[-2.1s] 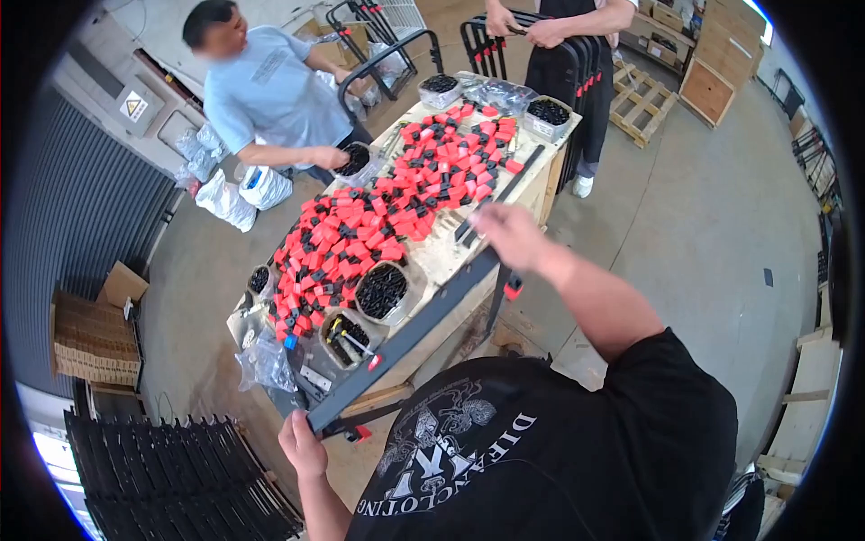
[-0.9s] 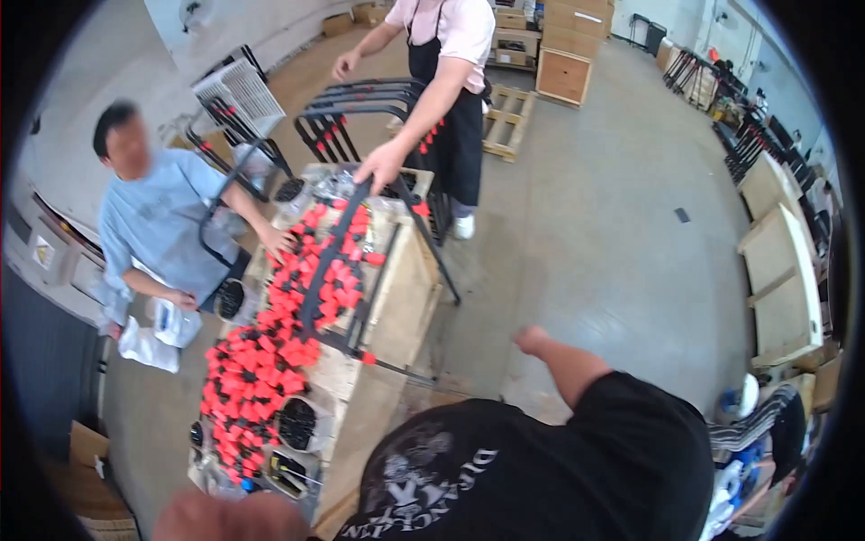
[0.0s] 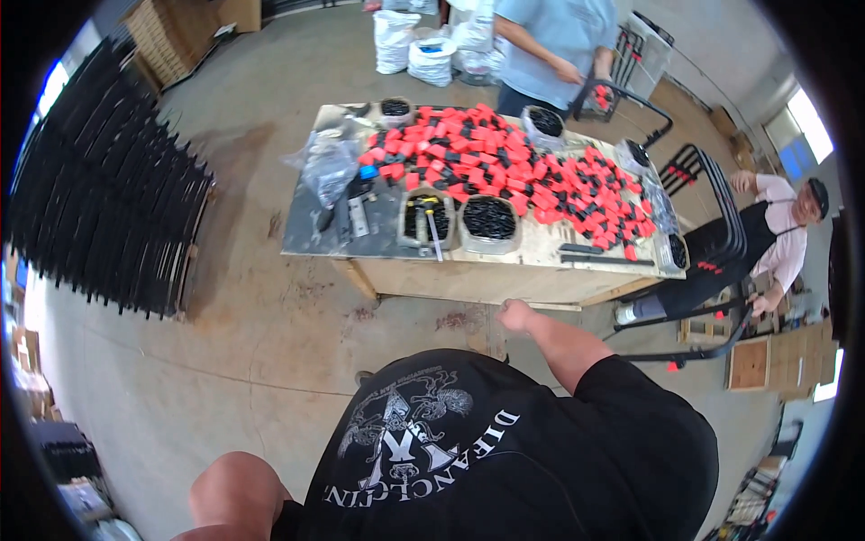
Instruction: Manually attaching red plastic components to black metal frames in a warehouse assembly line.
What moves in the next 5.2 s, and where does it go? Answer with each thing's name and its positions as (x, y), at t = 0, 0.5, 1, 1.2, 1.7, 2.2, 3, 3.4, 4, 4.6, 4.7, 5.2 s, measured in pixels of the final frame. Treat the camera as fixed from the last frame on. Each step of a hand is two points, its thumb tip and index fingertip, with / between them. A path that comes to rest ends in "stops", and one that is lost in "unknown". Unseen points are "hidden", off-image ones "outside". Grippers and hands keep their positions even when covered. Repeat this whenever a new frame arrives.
right hand: (495, 320)/(501, 318) (380, 322)/(388, 319) (253, 279)/(259, 273) (217, 256)/(221, 258) (114, 224)/(116, 226) (37, 182)/(38, 176) unknown

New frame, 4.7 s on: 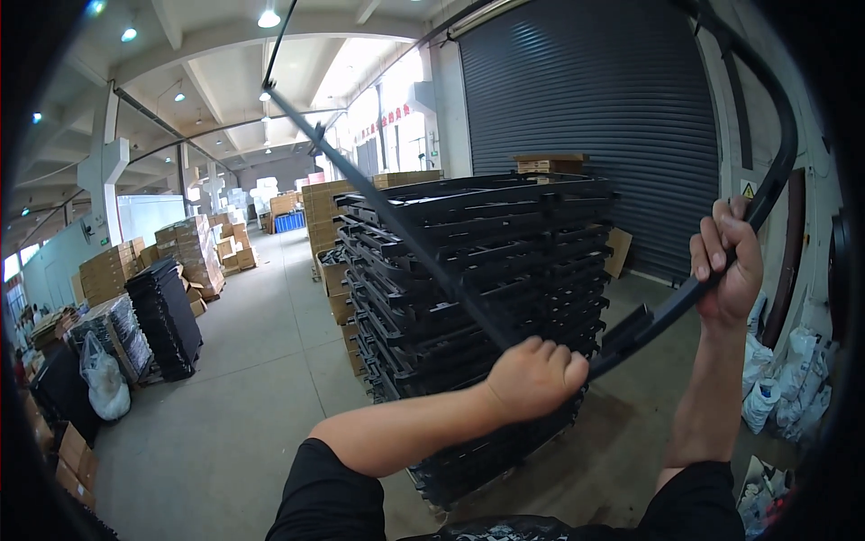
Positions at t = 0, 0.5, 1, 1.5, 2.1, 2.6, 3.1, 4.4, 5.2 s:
black metal frame: (662, 319) (680, 448) outside hidden (761, 505) (776, 490) (745, 463) hidden hidden
black metal frame: hidden hidden hidden hidden hidden (474, 178) (474, 178) (498, 224) (488, 218)
left hand: (566, 372)/(570, 362) (660, 537)/(654, 531) outside outside outside outside (549, 429)/(543, 422) (544, 233)/(532, 241) (374, 216)/(349, 205)
right hand: (730, 213)/(737, 219) (693, 425)/(695, 397) outside outside (766, 472)/(767, 479) (781, 455)/(781, 463) (791, 449)/(797, 444) (575, 301)/(568, 300) (541, 290)/(545, 290)

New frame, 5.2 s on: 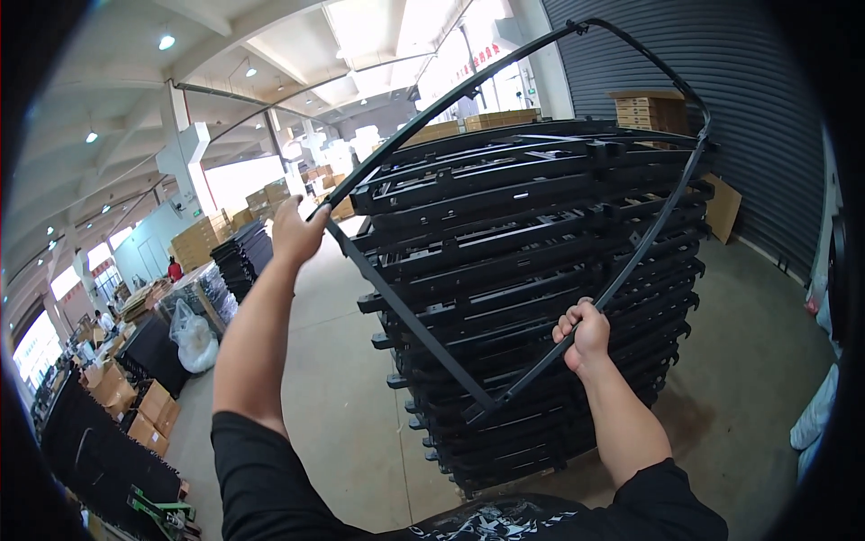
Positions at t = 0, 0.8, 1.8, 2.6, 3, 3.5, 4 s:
black metal frame: (541, 176) (595, 174) hidden hidden hidden hidden hidden
left hand: (326, 209)/(303, 198) (307, 376)/(305, 375) outside outside unknown
right hand: (576, 306)/(582, 308) (628, 365)/(622, 387) unknown

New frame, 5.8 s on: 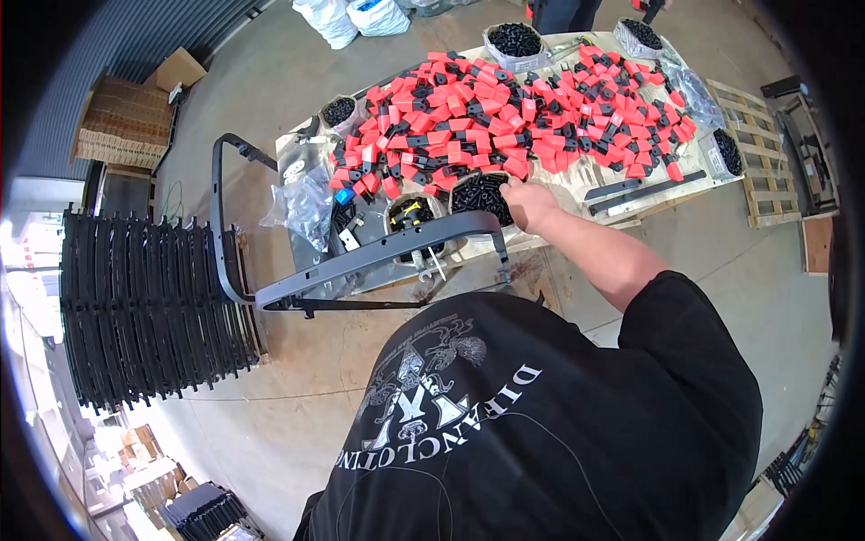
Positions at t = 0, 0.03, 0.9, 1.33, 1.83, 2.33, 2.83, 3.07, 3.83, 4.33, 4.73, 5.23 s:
handful of black bolts: hidden hidden (523, 195) (552, 249) (579, 304) (568, 296) (564, 297) (560, 294) hidden hidden hidden hidden
left hand: (380, 366)/(377, 366) (379, 365)/(377, 365) (392, 349)/(388, 347) (409, 257)/(407, 250) (423, 248)/(419, 225) (418, 241)/(416, 228) (425, 245)/(422, 231) (422, 243)/(415, 229) (448, 296)/(442, 289) (421, 343)/(414, 339) (421, 353)/(417, 351) (422, 353)/(419, 349)
right hand: (516, 204)/(511, 195) (515, 203)/(510, 195) (522, 186)/(516, 188) (544, 228)/(554, 244) (574, 293)/(581, 295) (561, 282)/(566, 285) (560, 283)/(563, 286) (553, 277)/(558, 283) (548, 224)/(555, 244) (544, 154)/(553, 144) (550, 155)/(556, 150) (552, 170)/(567, 160)

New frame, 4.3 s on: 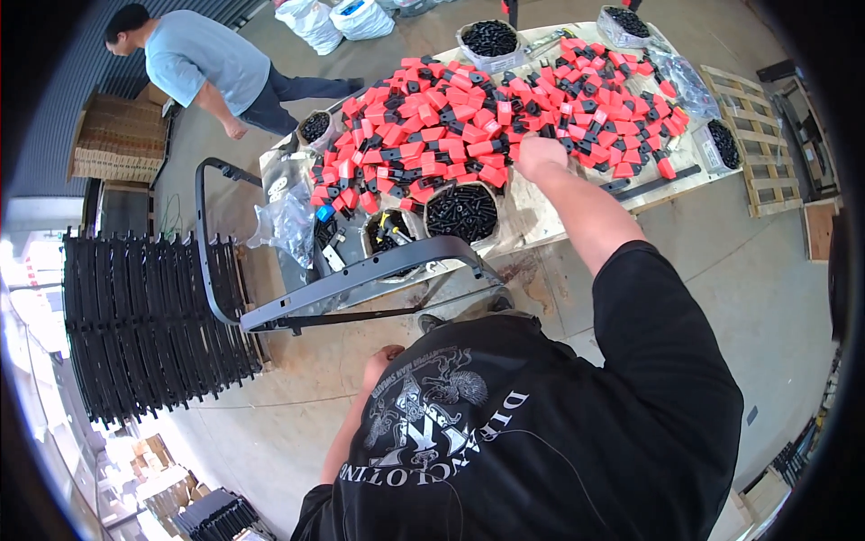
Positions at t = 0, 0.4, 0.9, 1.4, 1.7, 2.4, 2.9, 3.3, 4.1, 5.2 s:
red and black plastic clip: hidden hidden hidden (558, 164) (542, 203) (489, 315) (456, 329) (459, 324) (460, 316) (475, 308)
red and black plastic clip: hidden hidden hidden hidden hidden (464, 314) (343, 287) (353, 281) (363, 272) (363, 272)
left hand: (405, 356)/(400, 352) (407, 365)/(404, 362) (408, 365)/(406, 361) (411, 360)/(409, 356) (411, 352)/(407, 350) (466, 320)/(470, 297) (356, 278)/(353, 277) (365, 275)/(345, 268) (471, 329)/(465, 317) (483, 312)/(478, 280)
right hand: (522, 158)/(532, 146) (529, 158)/(535, 152) (531, 174)/(547, 162) (553, 175)/(569, 166) (558, 196)/(569, 187) (482, 338)/(499, 322) (453, 345)/(472, 339) (452, 337)/(475, 338) (510, 299)/(504, 311) (518, 300)/(522, 310)

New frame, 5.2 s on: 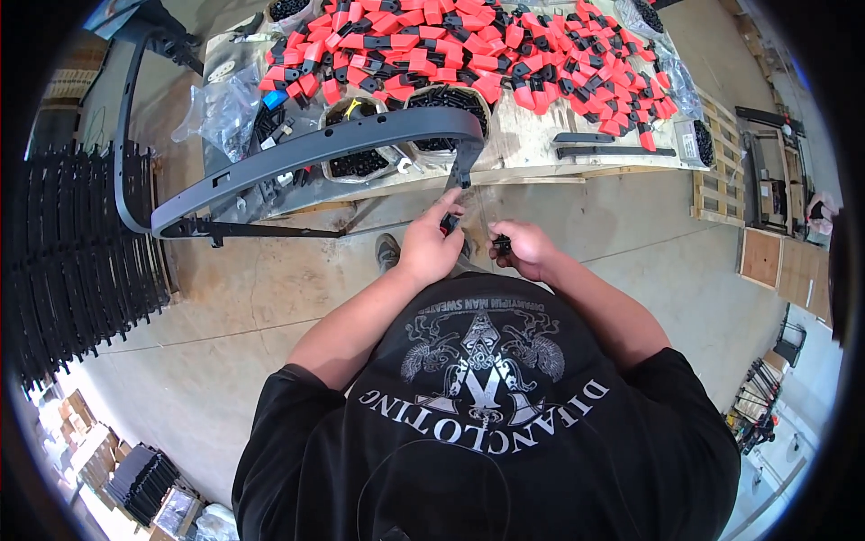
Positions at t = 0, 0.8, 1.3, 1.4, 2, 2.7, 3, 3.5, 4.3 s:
handful of black bolts: (501, 246) (492, 229) (492, 226) (489, 227) (477, 232) (501, 224) (498, 224) (497, 211) (482, 198)
red and black plastic clip: (447, 225) (470, 231) (474, 235) (475, 235) (460, 228) (446, 235) (454, 222) (464, 219) (465, 208)
left hand: (457, 231)/(456, 193) (483, 240)/(481, 223) (487, 241)/(488, 227) (488, 244)/(489, 227) (475, 231)/(475, 219) (464, 225)/(462, 217) (473, 219)/(466, 212) (477, 217)/(481, 205) (476, 210)/(482, 198)
right hand: (493, 225)/(495, 237) (506, 192)/(473, 214) (490, 197)/(472, 214) (490, 193)/(470, 209) (471, 203)/(457, 218) (501, 200)/(493, 214) (496, 199)/(489, 213) (491, 185)/(484, 199) (484, 175)/(478, 190)

